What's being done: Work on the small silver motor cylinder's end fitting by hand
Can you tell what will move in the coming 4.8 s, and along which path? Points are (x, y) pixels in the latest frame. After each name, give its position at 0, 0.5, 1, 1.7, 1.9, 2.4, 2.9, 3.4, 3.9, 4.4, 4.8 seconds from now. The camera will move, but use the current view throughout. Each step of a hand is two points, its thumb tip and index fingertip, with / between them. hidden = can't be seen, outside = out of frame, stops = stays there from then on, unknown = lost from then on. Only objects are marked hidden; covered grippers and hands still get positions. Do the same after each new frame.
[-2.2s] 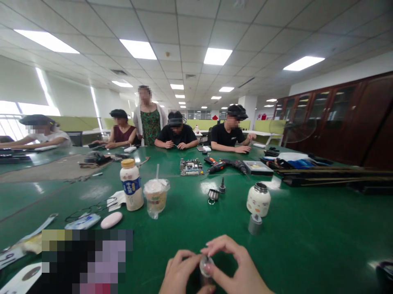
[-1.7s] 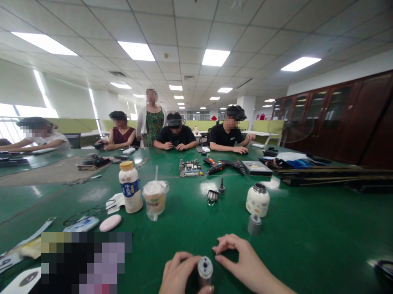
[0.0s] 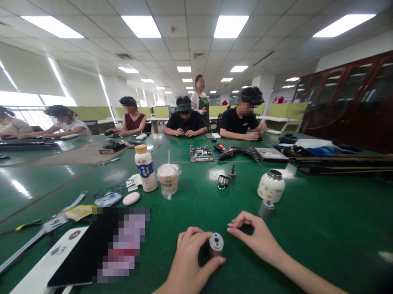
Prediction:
left hand: (221, 259)/(218, 241) (224, 263)/(224, 243) (226, 263)/(224, 246) (226, 263)/(224, 244) (225, 263)/(225, 244) (226, 265)/(225, 248) (222, 260)/(218, 241) (226, 266)/(225, 249) (225, 266)/(225, 244) stops
right hand: (228, 229)/(235, 231) (219, 237)/(224, 244) (222, 232)/(234, 241) (225, 232)/(234, 239) (220, 240)/(228, 250) (222, 236)/(229, 240) (231, 226)/(233, 227) (221, 240)/(225, 248) (224, 239)/(230, 244) (225, 232)/(231, 237) (227, 227)/(231, 231)

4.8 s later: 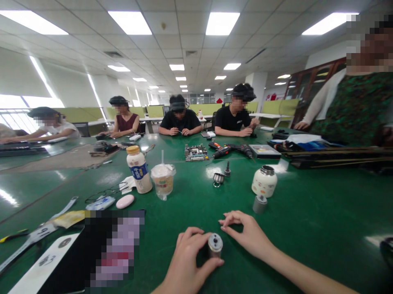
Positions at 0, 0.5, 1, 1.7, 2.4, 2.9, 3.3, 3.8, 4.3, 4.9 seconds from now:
left hand: (220, 262)/(218, 242) (221, 262)/(220, 250) (221, 263)/(221, 242) (220, 262)/(218, 243) (220, 262)/(220, 246) (220, 262)/(220, 241) (220, 262)/(220, 243) (220, 261)/(219, 239) (220, 262)/(220, 243) (221, 263)/(220, 243)
right hand: (222, 225)/(226, 228) (215, 240)/(219, 249) (215, 239)/(222, 245) (223, 226)/(226, 230) (216, 239)/(220, 250) (219, 239)/(224, 242) (219, 235)/(222, 240) (222, 227)/(223, 232) (215, 239)/(222, 249) (222, 227)/(227, 232)

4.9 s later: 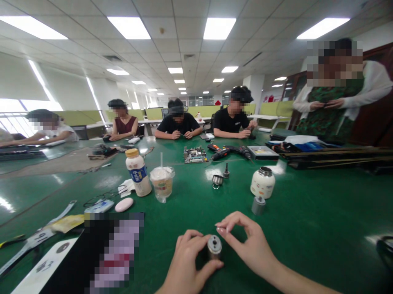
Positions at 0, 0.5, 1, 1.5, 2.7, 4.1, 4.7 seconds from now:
right hand: (220, 228)/(226, 233) (222, 225)/(226, 231) (214, 242)/(222, 247) (217, 241)/(220, 241) (217, 238)/(224, 242) (215, 238)/(219, 247) (217, 244)/(217, 238)

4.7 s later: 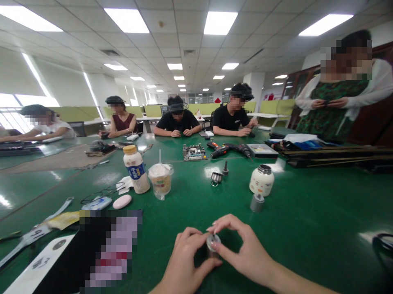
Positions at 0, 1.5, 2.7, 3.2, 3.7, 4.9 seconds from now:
right hand: (215, 241)/(216, 235) (213, 241)/(218, 251) (222, 235)/(221, 233) (220, 238)/(217, 229) (221, 221)/(223, 222) (219, 227)/(221, 224)

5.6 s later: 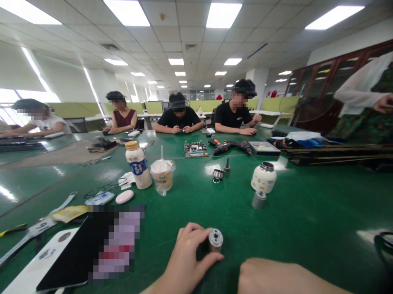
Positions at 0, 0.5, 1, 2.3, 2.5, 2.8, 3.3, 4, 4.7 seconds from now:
right hand: outside (214, 230)/(209, 229) (214, 225)/(207, 233) (215, 234)/(214, 234) (218, 224)/(222, 222) (215, 235)/(219, 235) (214, 234)/(215, 236) (225, 220)/(227, 216) (215, 233)/(216, 235)

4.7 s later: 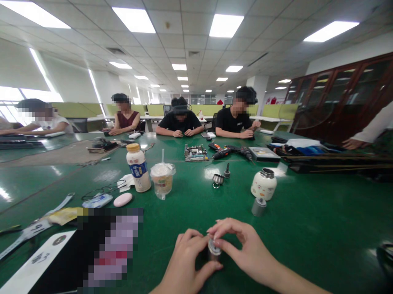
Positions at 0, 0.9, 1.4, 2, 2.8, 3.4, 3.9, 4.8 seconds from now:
left hand: (221, 266)/(219, 251) (222, 268)/(220, 251) (221, 269)/(219, 252) (221, 267)/(219, 248) (217, 250)/(221, 243) (220, 248)/(218, 247) (217, 247)/(215, 231) (216, 243)/(211, 222)
right hand: (214, 241)/(215, 242) (220, 227)/(223, 223) (224, 226)/(227, 224) (227, 228)/(229, 219) (213, 263)/(207, 243) (211, 270)/(210, 251) stops

